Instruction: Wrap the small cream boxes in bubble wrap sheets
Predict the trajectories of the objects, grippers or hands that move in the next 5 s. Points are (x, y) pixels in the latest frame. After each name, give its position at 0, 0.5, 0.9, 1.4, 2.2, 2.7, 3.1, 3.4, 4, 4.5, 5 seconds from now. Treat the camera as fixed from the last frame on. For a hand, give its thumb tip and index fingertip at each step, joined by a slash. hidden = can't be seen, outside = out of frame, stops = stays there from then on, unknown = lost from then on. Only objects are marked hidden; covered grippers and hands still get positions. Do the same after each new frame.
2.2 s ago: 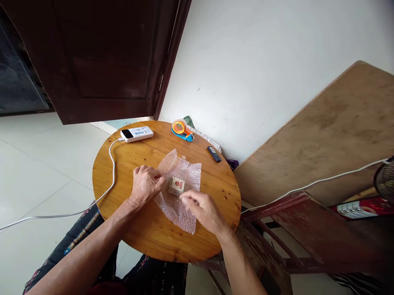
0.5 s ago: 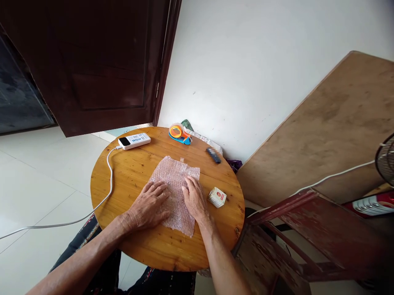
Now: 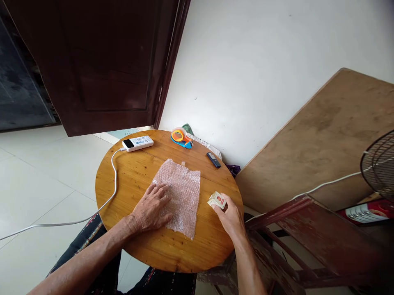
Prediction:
small cream box with red logo: (217, 201) (180, 189) (179, 189) (178, 189) (180, 187) (178, 196) (178, 195) (177, 194) hidden hidden hidden
pink bubble wrap sheet: (178, 197) (178, 197) (178, 197) (178, 197) (182, 182) (179, 188) (180, 187) (180, 186) (174, 183) (170, 181) (180, 181)
left hand: (170, 215)/(172, 200) (163, 203)/(169, 190) (159, 200)/(164, 197) (154, 213)/(155, 219) (172, 179)/(174, 175) (175, 190)/(177, 183) (173, 189)/(173, 188) (174, 189)/(172, 188) (159, 183)/(163, 179) (154, 186)/(153, 185) (175, 194)/(177, 195)
right hand: (215, 201)/(219, 191) (179, 195)/(180, 179) (181, 197)/(182, 181) (180, 197)/(181, 181) (188, 190)/(187, 189) (185, 192)/(187, 197) (186, 191)/(189, 196) (190, 191)/(190, 188) (173, 199)/(170, 194) (172, 197)/(169, 193) (180, 199)/(176, 184)

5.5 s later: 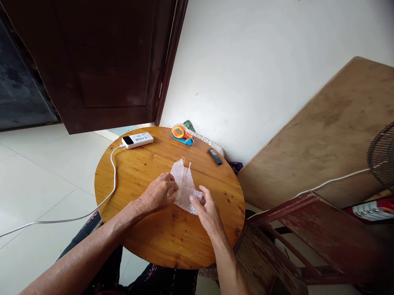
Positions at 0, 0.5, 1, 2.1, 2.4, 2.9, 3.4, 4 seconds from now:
pink bubble wrap sheet: (185, 188) (184, 186) (179, 180) stops
left hand: (174, 191)/(178, 193) (175, 193)/(179, 196) (179, 195)/(182, 197) (183, 194)/(180, 183) (175, 197)/(180, 184) (173, 199)/(181, 181) (174, 200)/(186, 185) (174, 201)/(184, 193)
right hand: (192, 194)/(197, 186) (189, 193)/(190, 184) (183, 183)/(185, 178) (180, 200)/(183, 179) (188, 193)/(190, 176) (187, 187)/(187, 175) (184, 180)/(181, 171) (185, 170)/(187, 168)

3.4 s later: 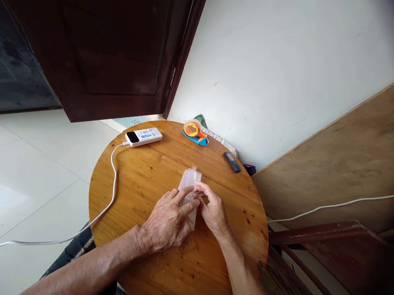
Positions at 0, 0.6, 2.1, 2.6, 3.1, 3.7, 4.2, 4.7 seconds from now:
pink bubble wrap sheet: (190, 193) (189, 193) (186, 212) (184, 218) (189, 202) (187, 207) (186, 206) (187, 203)
left hand: (182, 220)/(199, 202) (183, 222)/(196, 211) (186, 215)/(187, 191) (178, 213)/(190, 203) (187, 213)/(183, 193) (180, 207)/(184, 181) (181, 202)/(184, 184) (181, 209)/(189, 196)
right hand: (195, 193)/(192, 182) (197, 179)/(198, 175) (194, 222)/(190, 223) (192, 227)/(184, 225) (190, 196)/(190, 196) (192, 190)/(190, 195) (194, 198)/(188, 200) (194, 190)/(190, 193)

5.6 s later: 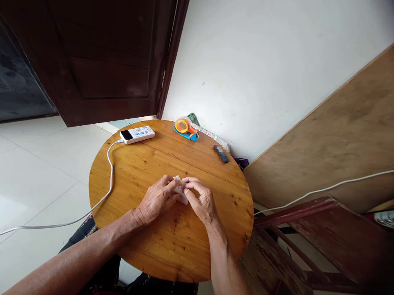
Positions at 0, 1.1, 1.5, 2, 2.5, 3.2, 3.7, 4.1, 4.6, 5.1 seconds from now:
small cream box with red logo: (180, 191) (180, 190) (181, 189) (179, 191) (178, 191) (181, 189) (184, 200) (183, 202) (181, 201) (181, 191)
left hand: (176, 194)/(182, 185) (178, 190)/(182, 182) (170, 195)/(182, 184) (167, 196)/(177, 181) (170, 194)/(177, 184) (173, 195)/(176, 182) (184, 212)/(181, 173) (175, 195)/(180, 180) (179, 196)/(175, 191) (154, 177)/(157, 172)
right hand: (187, 188)/(183, 191) (181, 189)/(178, 190) (189, 185)/(186, 191) (187, 191)/(184, 183) (186, 190)/(181, 189) (189, 182)/(185, 182) (200, 156)/(198, 157) (204, 162)/(206, 160) (199, 185)/(197, 190) (208, 189)/(207, 183)

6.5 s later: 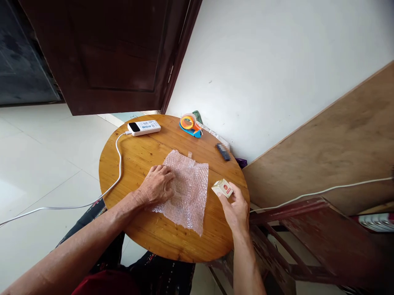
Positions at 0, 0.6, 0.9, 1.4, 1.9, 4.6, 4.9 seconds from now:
pink bubble wrap sheet: (183, 191) (183, 191) (183, 191) (183, 191) (183, 191) (184, 181) (183, 185)
left hand: (169, 189)/(175, 181) (169, 188)/(175, 178) (167, 182)/(169, 173) (186, 214)/(183, 201) (174, 196)/(174, 186) (185, 204)/(191, 185) (178, 209)/(178, 183)
right hand: (218, 192)/(224, 182) (189, 177)/(188, 168) (191, 174)/(191, 166) (192, 174)/(192, 167) (218, 174)/(223, 168) (166, 175)/(163, 176) (197, 195)/(195, 181)

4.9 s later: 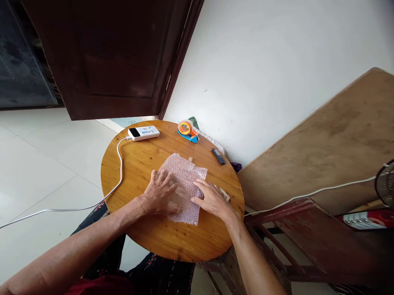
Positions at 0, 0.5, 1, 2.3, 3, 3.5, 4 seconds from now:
small cream box with red logo: (223, 193) (223, 193) (223, 193) (183, 179) (183, 179) (183, 179) (179, 189)
pink bubble wrap sheet: (183, 188) (179, 187) (179, 183) (179, 183) (185, 177) (188, 175) (187, 186)
left hand: (178, 212)/(177, 186) (192, 211)/(196, 187) (202, 215)/(199, 195) (167, 211)/(172, 204) (170, 185)/(172, 189) (184, 172)/(182, 163) (177, 181)/(178, 183)
right hand: (195, 198)/(193, 184) (194, 200)/(196, 189) (205, 196)/(205, 182) (183, 186)/(182, 172) (201, 181)/(197, 170) (191, 179)/(190, 181) (186, 187)/(189, 192)

